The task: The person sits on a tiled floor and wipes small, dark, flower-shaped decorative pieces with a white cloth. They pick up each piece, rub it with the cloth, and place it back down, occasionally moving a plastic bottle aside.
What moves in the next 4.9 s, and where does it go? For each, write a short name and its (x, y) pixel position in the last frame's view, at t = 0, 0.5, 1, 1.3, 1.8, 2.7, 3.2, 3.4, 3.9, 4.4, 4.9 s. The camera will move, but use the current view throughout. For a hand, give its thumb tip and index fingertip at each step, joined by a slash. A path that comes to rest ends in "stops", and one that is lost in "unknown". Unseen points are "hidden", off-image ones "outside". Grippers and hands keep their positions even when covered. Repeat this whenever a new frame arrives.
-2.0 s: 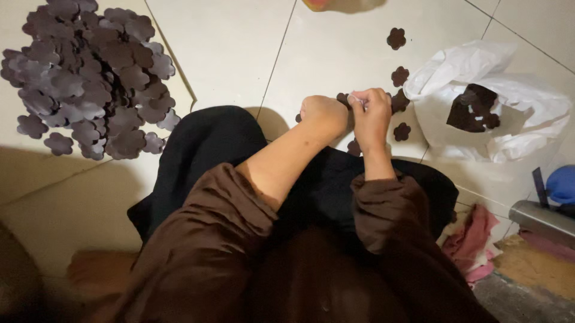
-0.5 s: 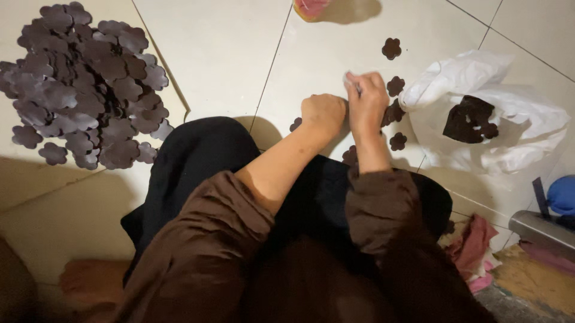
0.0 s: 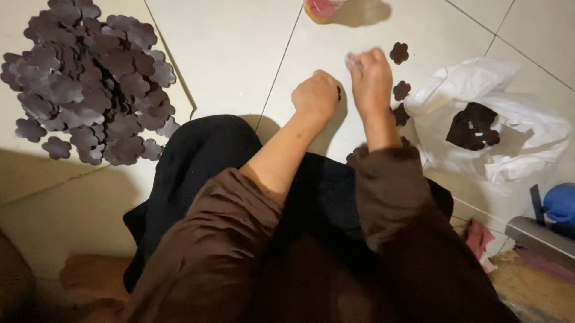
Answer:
white cloth: (353, 62) (351, 92) (343, 88) (346, 91) (347, 91) (351, 80) (343, 84) (344, 75) (354, 90) (355, 95) (348, 89)
left hand: (331, 82)/(320, 81) (322, 127)/(330, 85) (324, 132)/(335, 85) (331, 124)/(335, 75) (332, 126)/(336, 78) (340, 134)/(337, 101) (341, 134)/(338, 100) (344, 131)/(339, 114) (336, 132)/(335, 111) (334, 131)/(339, 105) (335, 136)/(342, 86)
right hand: (343, 53)/(346, 48) (345, 86)/(347, 78) (340, 78)/(340, 73) (339, 79)/(342, 74) (339, 74)/(346, 76) (351, 69)/(342, 67) (339, 78)/(332, 74) (341, 69)/(334, 67) (350, 81)/(351, 73) (351, 84)/(352, 78) (346, 79)/(345, 72)

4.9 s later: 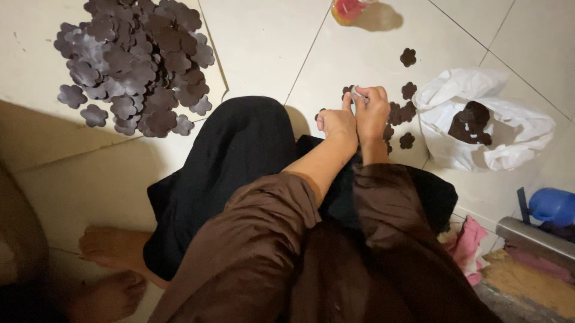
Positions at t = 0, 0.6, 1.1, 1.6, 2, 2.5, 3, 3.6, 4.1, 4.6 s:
white cloth: (356, 92) (350, 111) (355, 90) (358, 93) (359, 82) (356, 81) (348, 83) (358, 104) (354, 105) (351, 107)
left hand: (338, 139)/(346, 94) (338, 135)/(343, 88) (339, 141)/(343, 91) (344, 140)/(345, 96) (348, 138)/(343, 117) (350, 143)/(345, 102) (347, 141)/(345, 112) (347, 118)/(346, 111) (344, 110)/(344, 100) (353, 96)/(342, 94)
right hand: (354, 84)/(354, 77) (351, 97)/(349, 91) (349, 84)/(352, 76) (352, 79)/(355, 77) (351, 73)/(353, 64) (348, 73)/(350, 69) (341, 77)/(337, 73) (356, 87)/(349, 82) (350, 97)/(339, 93) (349, 100)/(349, 97)

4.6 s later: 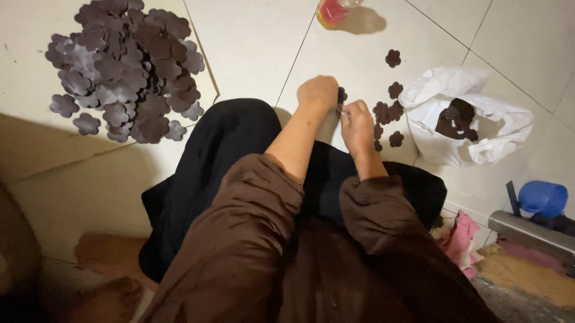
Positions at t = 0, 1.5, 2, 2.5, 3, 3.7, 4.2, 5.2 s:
white cloth: (341, 109) (375, 113) (378, 113) (359, 119) (359, 72) (328, 94) (356, 98) (345, 93)
dark flower-shaped piece: (341, 95) (221, 31) (178, 55) hidden hidden hidden hidden hidden
dark flower-shaped piece: hidden (318, 100) (318, 100) (314, 82) hidden hidden (332, 115) (335, 106)
left hand: (343, 98)/(333, 96) (220, 38)/(217, 32) (168, 51)/(177, 44) (330, 103)/(331, 96) (318, 118)/(318, 110) (320, 132)/(322, 123) (327, 109)/(329, 109) (322, 138)/(331, 105)
right hand: (339, 103)/(339, 99) (372, 100)/(374, 98) (372, 99)/(374, 96) (351, 103)/(358, 95) (351, 59)/(354, 53) (325, 93)/(322, 87) (353, 97)/(355, 92) (340, 85)/(341, 79)

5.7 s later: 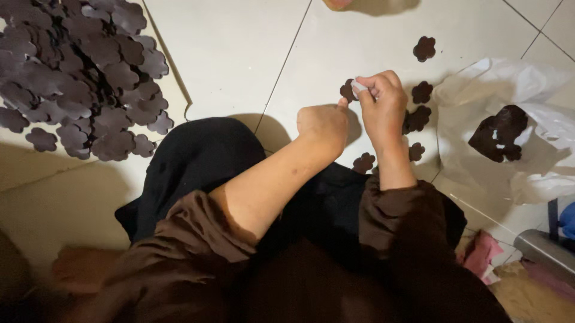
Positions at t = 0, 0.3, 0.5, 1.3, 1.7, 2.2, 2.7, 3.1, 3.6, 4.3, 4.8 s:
white cloth: (358, 87) (353, 87) (351, 90) (357, 91) (351, 96) (357, 91) (382, 76) (382, 75) (378, 78) (351, 93) (351, 91)
left hand: (332, 138)/(343, 93) (331, 136)/(340, 91) (333, 139)/(341, 94) (338, 106)/(335, 92) (331, 116)/(338, 90) (344, 104)/(341, 112) (340, 82)/(343, 74) (347, 84)/(352, 71) (339, 98)/(347, 90) (332, 140)/(335, 124) (333, 150)/(337, 132)
right hand: (353, 74)/(354, 66) (344, 75)/(346, 72) (338, 76)/(343, 78) (344, 83)/(352, 85) (344, 83)/(345, 80) (343, 73)/(353, 75) (372, 54)/(378, 52) (375, 55)/(384, 52) (368, 61)/(375, 58) (342, 82)/(342, 73) (341, 82)/(345, 78)

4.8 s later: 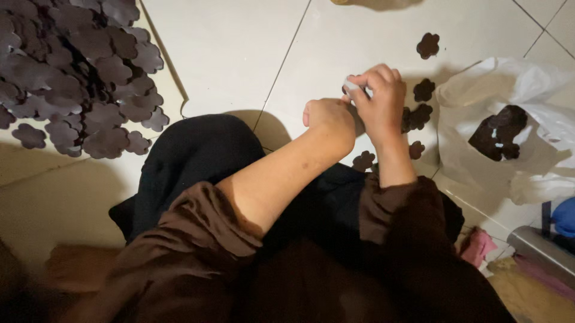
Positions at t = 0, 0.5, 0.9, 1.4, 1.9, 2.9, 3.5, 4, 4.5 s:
white cloth: (350, 87) (359, 76) (365, 79) (391, 70) (369, 97) (386, 79) (388, 76) (375, 75) (370, 64)
dark flower-shaped piece: (349, 91) (352, 86) (353, 86) (359, 81) hidden hidden (358, 95) (358, 78) (356, 79)
left hand: (331, 146)/(335, 127) (334, 147)/(342, 99) (334, 141)/(343, 96) (355, 96)/(355, 101) (354, 88)/(360, 75) (352, 88)/(358, 85) (346, 79)/(344, 75) (352, 87)/(349, 90) (333, 127)/(351, 76)
right hand: (341, 77)/(345, 73) (351, 66)/(356, 65) (359, 65)/(367, 67) (389, 48)/(389, 53) (363, 90)/(364, 91) (392, 72)/(393, 66) (393, 71)/(392, 63) (371, 70)/(379, 57) (364, 60)/(376, 44)

